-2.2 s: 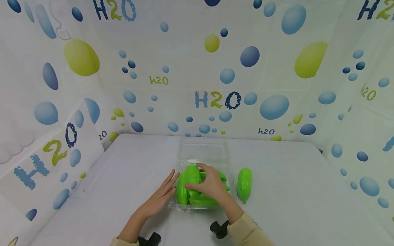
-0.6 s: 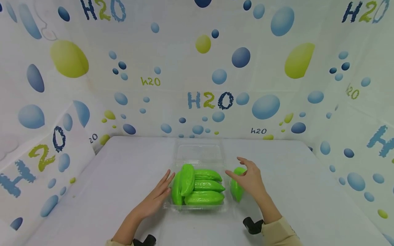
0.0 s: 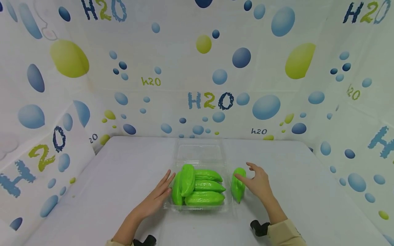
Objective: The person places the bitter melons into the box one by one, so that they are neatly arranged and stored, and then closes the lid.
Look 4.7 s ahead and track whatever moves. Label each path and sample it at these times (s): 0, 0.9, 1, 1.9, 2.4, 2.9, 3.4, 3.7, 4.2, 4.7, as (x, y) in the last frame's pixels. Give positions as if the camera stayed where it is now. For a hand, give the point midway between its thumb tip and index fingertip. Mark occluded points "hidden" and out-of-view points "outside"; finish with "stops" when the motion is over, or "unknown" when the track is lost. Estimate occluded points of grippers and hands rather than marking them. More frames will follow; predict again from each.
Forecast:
green bitter melon: (238, 184) (238, 184) (238, 185) (249, 172) (245, 171) (235, 171) (223, 175) (217, 177) stops
clear plastic box with hinged lid: (199, 187) (199, 187) (199, 187) (203, 186) (205, 185) stops
right hand: (237, 169) (235, 175) (235, 175) (245, 164) (240, 162) (229, 163) (217, 166) (212, 168) stops

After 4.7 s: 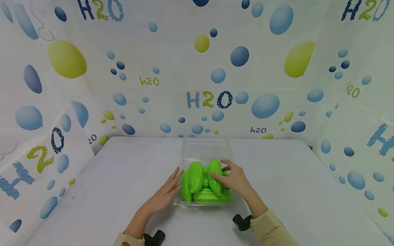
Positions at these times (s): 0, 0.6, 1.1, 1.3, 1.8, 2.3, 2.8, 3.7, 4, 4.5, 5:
left hand: (177, 178) (173, 169) (173, 158) (174, 153) (175, 148) (176, 152) (176, 149) (173, 156) (172, 162) (171, 168) (172, 173)
right hand: (211, 167) (219, 162) (228, 156) (230, 152) (230, 151) (228, 155) (228, 151) (230, 156) (232, 161) (235, 165) (237, 174)

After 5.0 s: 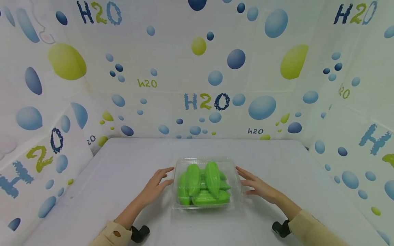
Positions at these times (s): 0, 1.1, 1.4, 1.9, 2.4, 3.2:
left hand: (169, 173) (169, 202) (169, 203) (170, 202) (170, 197) (168, 197)
right hand: (233, 174) (235, 203) (235, 204) (235, 203) (233, 199) (233, 200)

